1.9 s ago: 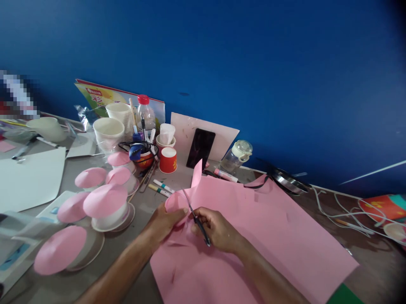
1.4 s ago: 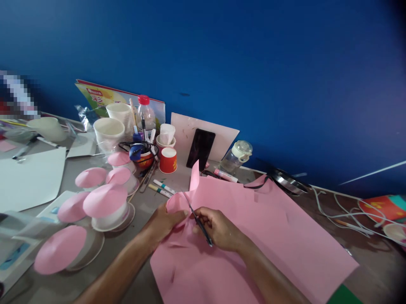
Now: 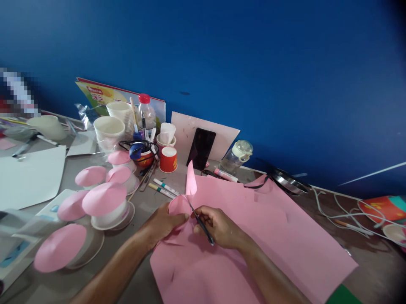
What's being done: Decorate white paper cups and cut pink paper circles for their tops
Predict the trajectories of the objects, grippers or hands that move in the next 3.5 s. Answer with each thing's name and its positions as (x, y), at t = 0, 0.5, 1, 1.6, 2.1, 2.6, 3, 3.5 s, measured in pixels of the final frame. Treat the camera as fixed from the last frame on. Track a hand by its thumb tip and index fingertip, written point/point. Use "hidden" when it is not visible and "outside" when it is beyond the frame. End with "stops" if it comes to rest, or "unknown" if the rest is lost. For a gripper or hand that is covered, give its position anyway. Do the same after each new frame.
black-handled scissors: (197, 218) (199, 219) (201, 220) (201, 209) (198, 207) (196, 210) stops
pink paper circle: (180, 208) (181, 210) (182, 213) (179, 201) (177, 199) stops
left hand: (189, 216)/(186, 214) (189, 218)/(185, 215) (187, 220)/(183, 214) (187, 206)/(187, 195) (191, 207)/(183, 194) (183, 204)/(176, 203) stops
right hand: (193, 230)/(193, 223) (194, 231)/(195, 224) (199, 232)/(196, 224) (200, 221)/(195, 214) (196, 219)/(190, 214) (190, 223)/(190, 215) (189, 224)/(190, 215) (187, 222)/(191, 217)

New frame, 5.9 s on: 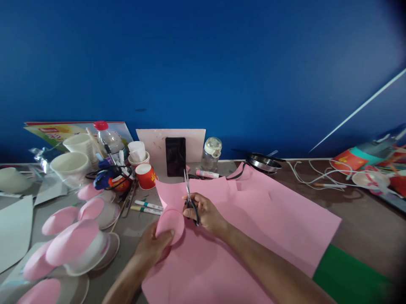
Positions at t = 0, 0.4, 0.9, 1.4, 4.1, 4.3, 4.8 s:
black-handled scissors: (190, 201) (189, 203) (190, 204) (188, 207) (174, 236) stops
pink paper circle: hidden (173, 221) (174, 212) (167, 217) (161, 214) stops
right hand: (180, 216)/(184, 201) (182, 215)/(188, 200) (187, 211)/(191, 195) (185, 216)/(183, 205) (170, 170)/(178, 157) (173, 180)/(173, 172) (177, 157)/(179, 144)

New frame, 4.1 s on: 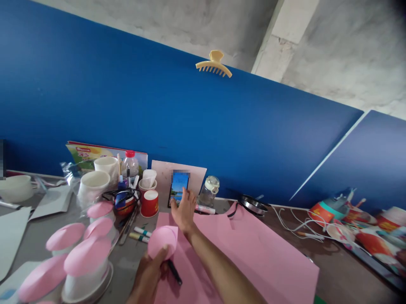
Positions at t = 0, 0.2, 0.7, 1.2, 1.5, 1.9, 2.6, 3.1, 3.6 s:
black-handled scissors: (173, 270) (173, 270) (173, 270) (173, 270) (173, 270) (173, 270) (173, 270) (173, 270) (179, 261)
right hand: (175, 200)/(183, 188) (175, 209)/(176, 202) (183, 188)/(185, 177) (183, 194)/(183, 184) (183, 200)/(181, 190) (180, 205)/(179, 196) (186, 201)/(184, 194) (186, 244)/(180, 242) (175, 270)/(171, 252)

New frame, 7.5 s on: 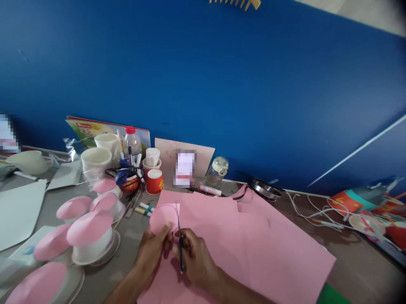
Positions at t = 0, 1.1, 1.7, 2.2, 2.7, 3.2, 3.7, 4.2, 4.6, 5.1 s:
black-handled scissors: (180, 237) (182, 236) (184, 232) (186, 232) (187, 231) (189, 229) stops
pink paper circle: hidden (166, 221) (167, 222) (167, 221) (167, 221) (168, 222) (168, 223) (169, 225) (170, 226) (171, 229)
right hand: (175, 245)/(174, 243) (176, 244)/(177, 240) (180, 243)/(179, 238) (184, 242)/(182, 238) (185, 240)/(184, 239) (186, 240)/(184, 236) (186, 240)/(187, 236) (188, 241)/(187, 236) stops

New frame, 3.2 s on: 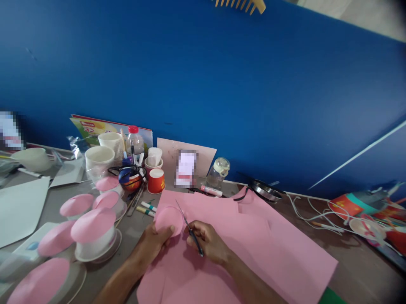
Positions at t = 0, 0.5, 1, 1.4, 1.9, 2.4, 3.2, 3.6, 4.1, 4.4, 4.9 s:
pink paper circle: (169, 221) (170, 222) (170, 224) (171, 225) (172, 228) (172, 229) (163, 216) (166, 218) stops
left hand: (176, 225)/(165, 244) (177, 226)/(165, 245) (178, 228)/(166, 245) (179, 228)/(166, 243) (179, 231)/(169, 241) (178, 234)/(172, 240) (172, 219)/(167, 235) (173, 221)/(170, 238) (174, 222)/(171, 239) (173, 223)/(170, 240) (176, 224)/(168, 241)

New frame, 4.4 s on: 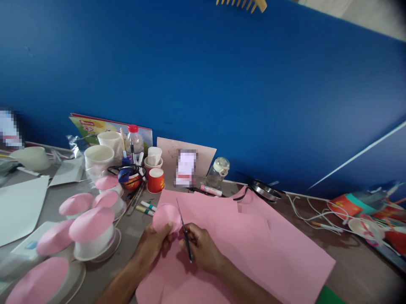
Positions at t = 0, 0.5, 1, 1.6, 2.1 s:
black-handled scissors: (185, 231) (185, 231) (186, 232) (200, 214) (196, 217)
pink paper circle: (166, 219) (167, 220) (168, 220) (176, 228) (175, 226)
left hand: (173, 222)/(169, 239) (175, 223)/(168, 241) (176, 224)/(168, 241) (183, 232)/(172, 243) (180, 227)/(176, 231)
right hand: (182, 242)/(182, 239) (181, 242)/(182, 239) (182, 239)/(183, 238) (189, 224)/(194, 211) (186, 225)/(191, 213)

